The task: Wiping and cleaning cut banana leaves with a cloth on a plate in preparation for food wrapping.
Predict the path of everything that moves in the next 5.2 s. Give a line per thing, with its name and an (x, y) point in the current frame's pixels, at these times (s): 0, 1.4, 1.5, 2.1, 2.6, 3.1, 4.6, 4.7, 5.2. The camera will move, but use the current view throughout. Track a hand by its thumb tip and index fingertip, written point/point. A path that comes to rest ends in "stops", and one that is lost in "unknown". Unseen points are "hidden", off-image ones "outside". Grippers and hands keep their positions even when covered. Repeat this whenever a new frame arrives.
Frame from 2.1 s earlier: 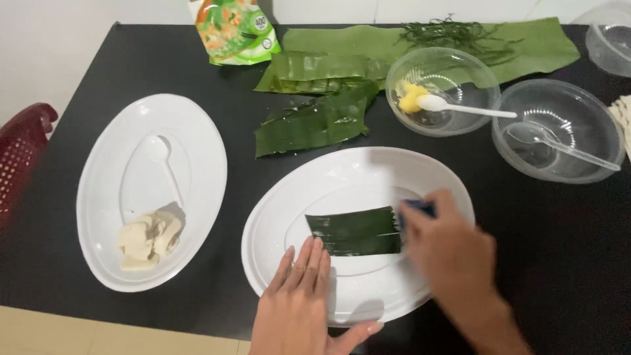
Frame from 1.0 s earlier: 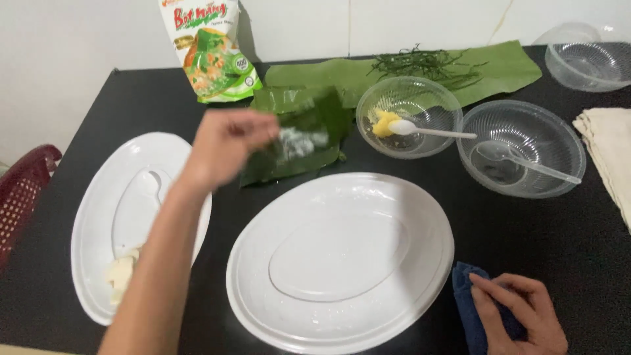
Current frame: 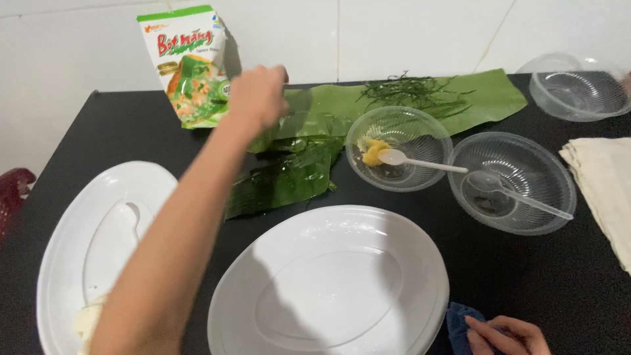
blue cloth: (461, 326) outside outside outside outside outside outside outside outside
short dark banana leaf piece: (279, 110) (272, 132) stops
long banana leaf strip with slanted end: (280, 185) (295, 174) (296, 174) (277, 178) (281, 183) (275, 181) (335, 289) (337, 288) (332, 302)
left hand: (276, 103)/(277, 96) (314, 185)/(310, 197) (318, 185)/(310, 197) (273, 167)/(268, 178) (280, 177)/(265, 180) (231, 226)/(220, 179) outside (279, 354)/(277, 350) outside/(250, 345)
right hand: (473, 328)/(473, 317) (473, 338)/(472, 322) (474, 341)/(470, 323) (475, 346)/(471, 331) (475, 347)/(472, 328) (465, 341)/(463, 323) (466, 340)/(465, 325) (465, 340)/(466, 324) (500, 330)/(502, 323)

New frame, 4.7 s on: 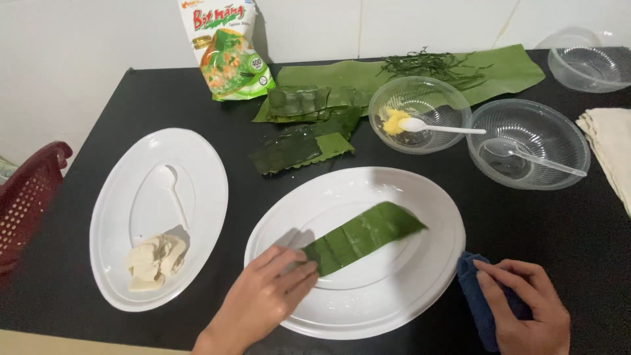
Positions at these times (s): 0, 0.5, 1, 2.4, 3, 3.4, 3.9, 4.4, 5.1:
blue cloth: (484, 298) (499, 292) (293, 246) (364, 227) (431, 222) (544, 280) (574, 285) (560, 284) (550, 286)
long banana leaf strip with slanted end: (360, 239) (349, 250) (361, 247) (352, 247) (363, 247) (364, 245) (368, 248) (367, 227) (363, 246)
left hand: (314, 279)/(312, 275) (308, 319)/(289, 268) (321, 317)/(288, 260) (346, 318)/(298, 258) (350, 315)/(298, 265) (306, 258)/(303, 247) (326, 268)/(304, 244) (313, 231)/(313, 231) (320, 273)/(317, 267)
right hand: (481, 272)/(482, 259) (513, 262)/(515, 256) (289, 238)/(284, 226) (373, 272)/(354, 226) (437, 252)/(428, 222) (525, 289)/(555, 254) (592, 299)/(577, 253) (589, 294)/(556, 258) (585, 295)/(559, 257)

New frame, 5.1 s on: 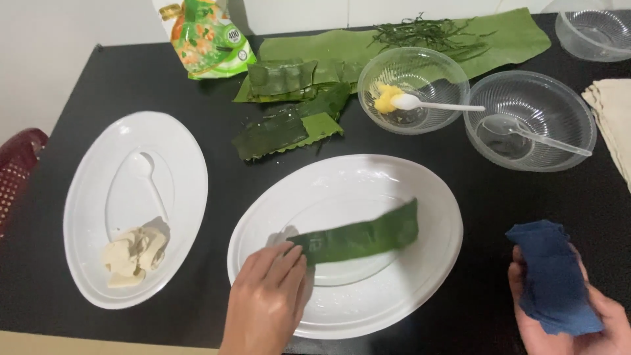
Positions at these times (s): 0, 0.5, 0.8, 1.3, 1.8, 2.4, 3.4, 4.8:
blue cloth: (552, 276) (450, 258) (283, 242) (366, 202) (345, 202) (396, 192) (524, 256) (512, 247)
long banana leaf strip with slanted end: (353, 238) (345, 233) (348, 225) (335, 228) (330, 232) (341, 228) (351, 227) (315, 65)
left hand: (307, 268)/(304, 262) (325, 325)/(294, 270) (290, 297)/(297, 271) (292, 285)/(294, 261) (303, 291)/(297, 266) (350, 333)/(289, 261) (333, 239)/(296, 249) (281, 86)/(294, 75)
right hand: (591, 287)/(564, 245) (443, 289)/(450, 249) (291, 270)/(276, 245) (384, 250)/(364, 207) (364, 244)/(340, 216) (420, 227)/(403, 198) (532, 262)/(526, 241) (521, 264)/(506, 246)

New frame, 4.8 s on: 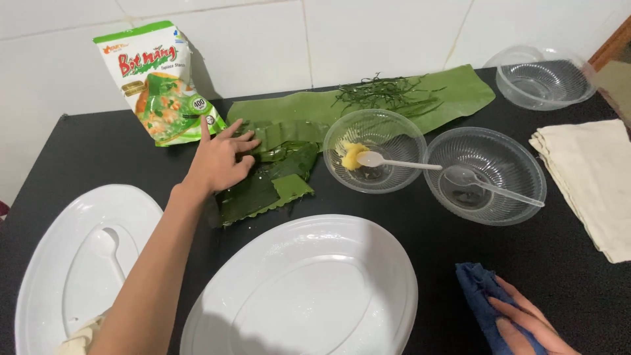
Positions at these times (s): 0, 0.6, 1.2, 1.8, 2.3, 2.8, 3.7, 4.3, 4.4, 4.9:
blue cloth: (488, 304) (490, 307) (491, 331) (491, 333) (485, 330) stops
long banana leaf strip with slanted end: (279, 135) (265, 139) stops
short banana leaf piece with frayed end: (248, 196) (248, 196) (248, 196) (248, 196) (248, 196) (253, 195) (256, 187) (288, 213) (313, 281) (307, 319)
left hand: (247, 157)/(259, 144) (238, 221)/(222, 199) (226, 196)/(227, 193) (243, 202)/(234, 191) (253, 215)/(233, 194) (242, 191)/(243, 192) (230, 187)/(227, 188) (246, 211)/(260, 218) (283, 278)/(271, 307) outside/(261, 348)
right hand: (499, 322)/(483, 302) (499, 320)/(484, 299) (496, 340)/(484, 318) (495, 340)/(483, 322) (491, 338)/(482, 320) stops

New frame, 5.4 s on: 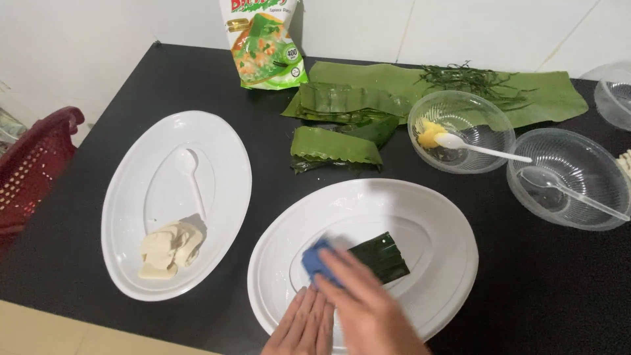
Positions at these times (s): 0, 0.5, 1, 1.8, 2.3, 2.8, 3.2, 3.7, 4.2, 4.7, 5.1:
blue cloth: (321, 261) (413, 226) (371, 241) (489, 292) (502, 307) (376, 266) (341, 243) (346, 237) (423, 217) (537, 298) (533, 294)
short banana leaf piece with frayed end: (370, 260) (356, 265) (345, 268) (364, 259) (371, 245) (353, 255) (355, 254) (359, 257) (366, 256) (368, 256) (374, 236)
left hand: (333, 322)/(333, 297) (331, 309)/(330, 295) (329, 308)/(329, 293) (339, 282)/(315, 263) (333, 269)/(332, 254) (367, 347)/(326, 284) (324, 311)/(322, 286) (336, 323)/(325, 286) (374, 336)/(331, 290) (351, 271)/(323, 253) (335, 239)/(349, 224)
right hand: (335, 306)/(316, 273) (423, 264)/(410, 235) (395, 281)/(368, 249) (501, 299)/(466, 264) (518, 308)/(473, 281) (381, 298)/(374, 273) (354, 276)/(338, 244) (361, 276)/(353, 241) (435, 250)/(420, 224) (534, 307)/(540, 289) (529, 299)/(534, 284)

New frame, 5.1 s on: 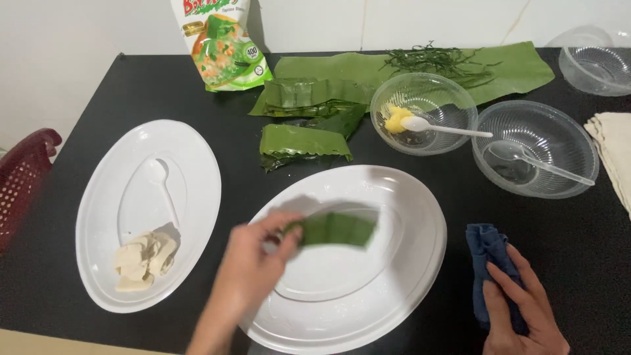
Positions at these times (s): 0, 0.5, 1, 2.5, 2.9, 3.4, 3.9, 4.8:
blue cloth: (491, 271) (483, 268) (474, 269) (481, 277) (480, 280) (479, 277) (296, 265) (378, 208)
short banana leaf piece with frayed end: (330, 230) (299, 81) (339, 82) (297, 92) stops
banana leaf piece with zigzag edge: (304, 141) (304, 141) (304, 141) (293, 113) (344, 232) (335, 245) (336, 241) (341, 248)
left hand: (295, 236)/(309, 220) (296, 42)/(287, 53) (323, 92)/(330, 88) (262, 113)/(272, 120) (329, 233)/(325, 225) (296, 278)/(282, 243) (297, 322)/(296, 304) (311, 296)/(308, 287)
right hand: (487, 277)/(491, 262) (482, 286)/(480, 265) (471, 297)/(489, 260) (473, 283)/(472, 269) (477, 286)/(474, 276) (477, 280)/(472, 273) (313, 304)/(289, 283) (391, 241)/(375, 219)

